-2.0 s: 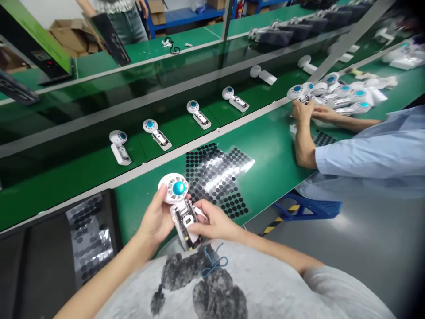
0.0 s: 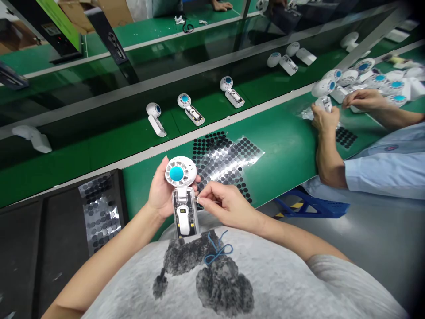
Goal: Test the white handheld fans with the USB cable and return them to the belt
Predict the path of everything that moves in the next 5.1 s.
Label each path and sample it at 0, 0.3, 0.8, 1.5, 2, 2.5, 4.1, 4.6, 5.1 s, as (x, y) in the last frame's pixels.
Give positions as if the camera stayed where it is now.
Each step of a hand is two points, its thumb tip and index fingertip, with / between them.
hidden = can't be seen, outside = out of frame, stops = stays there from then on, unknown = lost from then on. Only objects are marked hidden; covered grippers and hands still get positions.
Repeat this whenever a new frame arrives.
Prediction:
white handheld fan: (184, 197) (181, 196) (181, 197) (183, 187) (121, 143) (129, 126) (145, 116) (211, 96) (211, 96)
white handheld fan: (32, 138) (32, 138) (32, 138) (32, 138) (32, 138) (32, 138) (32, 138) (55, 79) (142, 98)
white USB cable: (199, 200) (197, 205) (197, 207) (195, 197) (256, 166) (247, 183) hidden hidden hidden
left hand: (169, 157)/(196, 169) (166, 158)/(193, 169) (165, 158)/(193, 169) (183, 168)/(193, 177) (135, 137)/(133, 140) (170, 167)/(163, 153) (171, 125)/(160, 119) (124, 109)/(105, 109) (158, 139)/(159, 127)
right hand: (200, 202)/(204, 204) (199, 207)/(203, 209) (198, 210)/(201, 212) (196, 201)/(201, 204) (252, 168)/(254, 175) (245, 180)/(246, 174) unknown

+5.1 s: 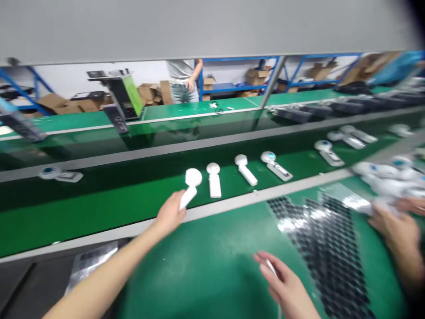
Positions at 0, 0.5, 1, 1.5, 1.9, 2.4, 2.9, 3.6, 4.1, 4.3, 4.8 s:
white handheld fan: (190, 188) outside (220, 312) outside (214, 307) (210, 293) (166, 207) (159, 193) stops
white USB cable: hidden outside (242, 317) outside outside outside (262, 299) (250, 283) (267, 303) (274, 307) (291, 317)
clear sheet of black round stickers: (90, 266) (90, 266) (90, 266) (90, 266) (90, 266) (90, 266) (90, 266) (90, 266) outside outside (181, 279)
left hand: (182, 207)/(186, 193) outside/(252, 294) (217, 274)/(219, 273) (223, 295)/(223, 291) (224, 297)/(223, 292) (221, 299)/(219, 279) (170, 198)/(172, 205) (100, 315)/(59, 293) outside outside outside/(189, 311)
right hand: (261, 259)/(256, 251) (273, 315)/(256, 264) outside/(241, 314) outside outside outside (258, 299)/(263, 309) (251, 290)/(253, 288) (268, 311)/(268, 304) (277, 318)/(276, 309) outside/(289, 314)

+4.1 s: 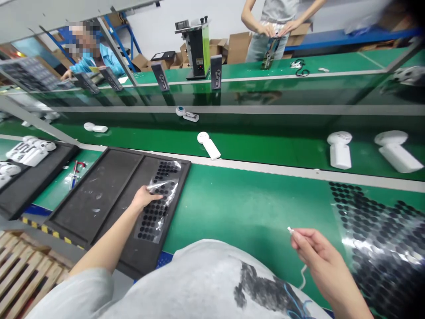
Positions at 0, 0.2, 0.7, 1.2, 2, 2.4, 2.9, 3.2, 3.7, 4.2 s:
white handheld fan: (209, 145) (209, 145) (209, 145) (209, 145) (209, 145) (226, 145) (239, 143) stops
white handheld fan: (187, 114) (187, 114) (187, 114) (187, 114) (187, 114) (187, 114) (187, 114) (210, 132) (258, 171) (278, 228)
white USB cable: (292, 231) (298, 236) (315, 240) (415, 288) (344, 211) (286, 216) (289, 214) (291, 212) (298, 206) (290, 251)
clear sheet of black round stickers: (158, 201) (157, 197) (235, 211) (330, 218) (276, 202) (257, 225) stops
left hand: (164, 195)/(153, 189) (161, 185)/(157, 184) (229, 199)/(236, 196) (353, 194)/(352, 189) (294, 181)/(287, 166) (229, 155)/(226, 153) unknown
right hand: (291, 233)/(292, 234) (299, 239)/(298, 240) (320, 242)/(313, 242) outside/(371, 245) (323, 203)/(322, 196) (276, 216)/(282, 214) unknown

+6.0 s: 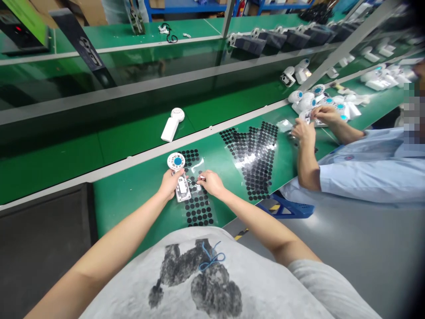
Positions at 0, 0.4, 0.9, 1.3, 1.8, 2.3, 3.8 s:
white handheld fan: (179, 176) (180, 177) hidden hidden hidden (101, 260) (98, 262)
white USB cable: (201, 178) (207, 168) (229, 207) hidden (155, 241) (156, 236) (167, 247)
left hand: (185, 170)/(182, 169) (185, 170)/(182, 169) (114, 165)/(171, 182) (76, 198)/(148, 176) (64, 197)/(133, 169) (36, 209)/(128, 166) (40, 211)/(112, 170)
right hand: (197, 182)/(198, 182) (201, 171)/(202, 173) unknown

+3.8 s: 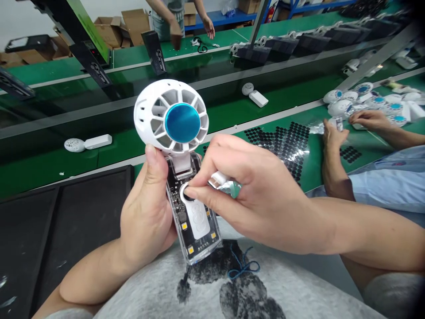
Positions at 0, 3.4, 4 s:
white handheld fan: (185, 173) (212, 90) (212, 90)
white handheld fan: (88, 143) hidden (198, 159)
white USB cable: (220, 182) (252, 165) (214, 169)
right hand: (191, 181)/(200, 188) (252, 164)/(248, 168) (216, 171)/(214, 174)

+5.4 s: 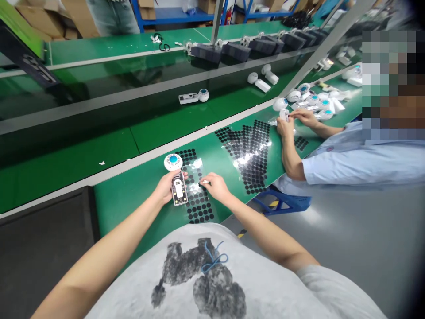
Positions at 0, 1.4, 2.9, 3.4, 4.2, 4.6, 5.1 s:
white handheld fan: (177, 179) (167, 189) (161, 193) stops
white USB cable: (205, 183) (194, 183) (189, 185) (188, 186) (190, 185) stops
left hand: (180, 171)/(183, 173) (150, 165)/(181, 158) (136, 161)/(177, 156) (134, 163)/(172, 150) (136, 164)/(173, 152) (135, 164)/(172, 152) (135, 165)/(170, 151)
right hand: (202, 182)/(200, 183) (174, 195)/(182, 204) (167, 196)/(179, 209) (168, 197)/(177, 208) (169, 197)/(179, 203) stops

